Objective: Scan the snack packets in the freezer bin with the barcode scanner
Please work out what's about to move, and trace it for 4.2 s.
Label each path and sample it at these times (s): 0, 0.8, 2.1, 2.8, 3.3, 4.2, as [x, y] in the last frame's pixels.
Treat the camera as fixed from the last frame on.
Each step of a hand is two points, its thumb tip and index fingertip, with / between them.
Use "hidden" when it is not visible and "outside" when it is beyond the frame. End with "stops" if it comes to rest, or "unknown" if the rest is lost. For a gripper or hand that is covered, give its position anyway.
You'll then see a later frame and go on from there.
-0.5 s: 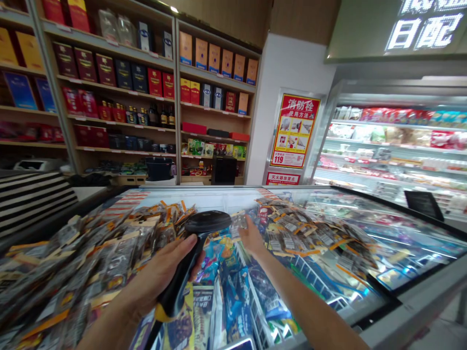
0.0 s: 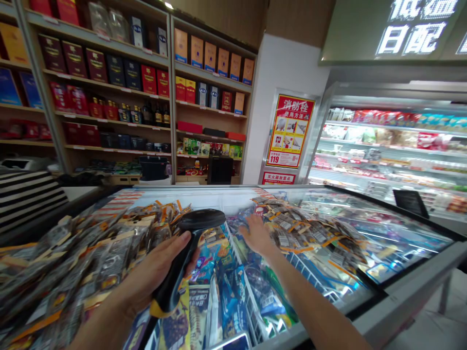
black and yellow barcode scanner: [188, 245] [195, 249] [198, 252] [197, 256] [199, 255] [198, 251]
clear snack packet with orange trim: hidden [264, 233] [252, 221] [250, 225] [252, 224] [254, 222]
left hand: [193, 233]/[199, 253] [198, 239]/[201, 268] [200, 243]/[202, 265] [203, 244]/[205, 261] [202, 244]/[207, 257] [203, 245]/[203, 267]
right hand: [239, 229]/[242, 221] [260, 239]/[258, 232] [252, 223]/[255, 214] stops

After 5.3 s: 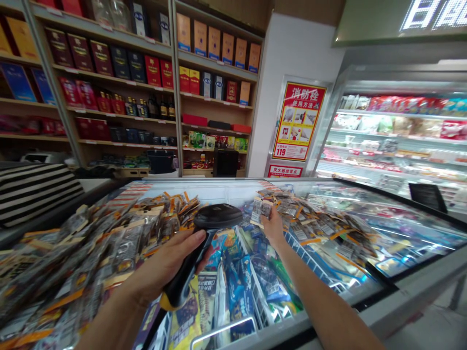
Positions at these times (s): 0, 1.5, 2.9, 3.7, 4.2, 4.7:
black and yellow barcode scanner: [204, 241] [195, 236] [204, 246] [208, 246] [202, 237] [196, 237]
clear snack packet with orange trim: [261, 212] [220, 230] hidden hidden hidden hidden
left hand: [208, 234]/[209, 257] [200, 229]/[203, 245] [211, 235]/[210, 251] [212, 236]/[212, 261] [205, 229]/[206, 256] [200, 226]/[203, 252]
right hand: [262, 216]/[263, 205] [232, 213]/[235, 206] [268, 216]/[273, 212] [264, 217]/[267, 212] [264, 217]/[266, 211] [215, 218]/[218, 208]

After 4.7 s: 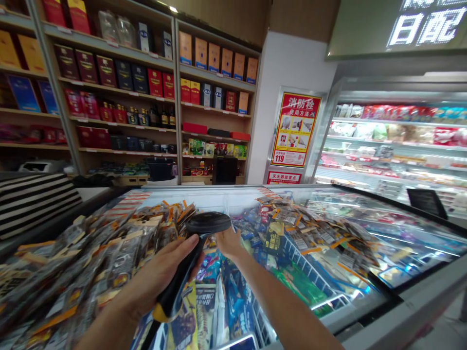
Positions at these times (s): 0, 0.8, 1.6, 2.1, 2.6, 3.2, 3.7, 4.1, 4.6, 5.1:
black and yellow barcode scanner: [195, 249] [204, 253] [206, 254] [201, 252] [206, 252] [211, 258] [208, 259] [210, 257] stops
clear snack packet with orange trim: hidden [279, 220] [261, 221] [242, 227] hidden hidden hidden hidden hidden hidden
clear snack packet with orange trim: hidden hidden hidden hidden hidden [278, 237] [263, 242] [264, 223] stops
left hand: [199, 237]/[201, 265] [210, 243]/[207, 262] [211, 243]/[211, 267] [206, 241]/[207, 266] [210, 244]/[209, 267] [214, 248]/[214, 272] [213, 247]/[214, 267] [215, 245]/[216, 269] [213, 244]/[214, 265] [210, 244]/[213, 267]
right hand: [215, 227]/[217, 217] [281, 225]/[281, 220] [260, 222]/[264, 221] [245, 224]/[244, 217] [250, 221]/[254, 215] [281, 237]/[283, 229] [261, 235]/[265, 238] [268, 220]/[273, 213] [270, 221]/[272, 218] [273, 222]/[274, 217]

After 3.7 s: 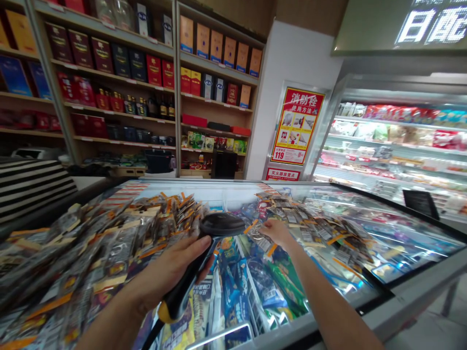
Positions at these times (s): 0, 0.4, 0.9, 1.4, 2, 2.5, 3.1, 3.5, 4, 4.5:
black and yellow barcode scanner: [207, 250] [209, 248] [207, 246] [207, 246] [192, 233] [202, 238] [211, 236] [232, 237] [233, 241] [233, 241]
clear snack packet with orange trim: [260, 236] [263, 218] [264, 217] [266, 217] [226, 214] hidden hidden hidden hidden hidden
clear snack packet with orange trim: hidden hidden hidden hidden hidden hidden hidden [295, 225] [285, 217] [282, 217]
left hand: [213, 239]/[212, 258] [214, 236]/[214, 260] [213, 236]/[212, 256] [210, 236]/[211, 258] [199, 222]/[203, 235] [206, 228]/[209, 251] [219, 222]/[220, 243] [239, 223]/[240, 237] [239, 229]/[241, 251] [237, 231]/[239, 249]
right hand: [260, 230]/[263, 232] [267, 215]/[272, 209] [269, 216]/[271, 213] [271, 217]/[272, 212] [234, 201]/[233, 196] [265, 206]/[267, 201] [282, 225]/[286, 220] [290, 227]/[295, 218] [281, 216]/[283, 212] [279, 217]/[281, 213]

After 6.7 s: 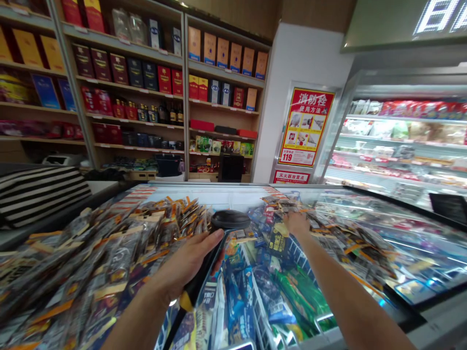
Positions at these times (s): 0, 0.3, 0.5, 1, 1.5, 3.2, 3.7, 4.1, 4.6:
black and yellow barcode scanner: [218, 243] [219, 245] [222, 245] [222, 247] [228, 251] [208, 236] [225, 243] [224, 249] [223, 281]
clear snack packet with orange trim: hidden hidden [287, 215] [286, 219] [284, 220] [244, 235] [244, 235] [244, 235] hidden
clear snack packet with orange trim: hidden hidden hidden hidden hidden hidden hidden [299, 230] [282, 228]
left hand: [223, 230]/[226, 255] [226, 231]/[226, 256] [227, 232]/[228, 259] [228, 235]/[229, 263] [232, 237]/[235, 262] [215, 222]/[217, 243] [230, 233]/[231, 260] [232, 235]/[233, 257] [230, 262]/[236, 285]
right hand: [285, 216]/[288, 218] [285, 224]/[287, 227] [282, 218]/[288, 221] [281, 223]/[285, 219] [278, 225]/[281, 218] [252, 216]/[248, 215] unknown

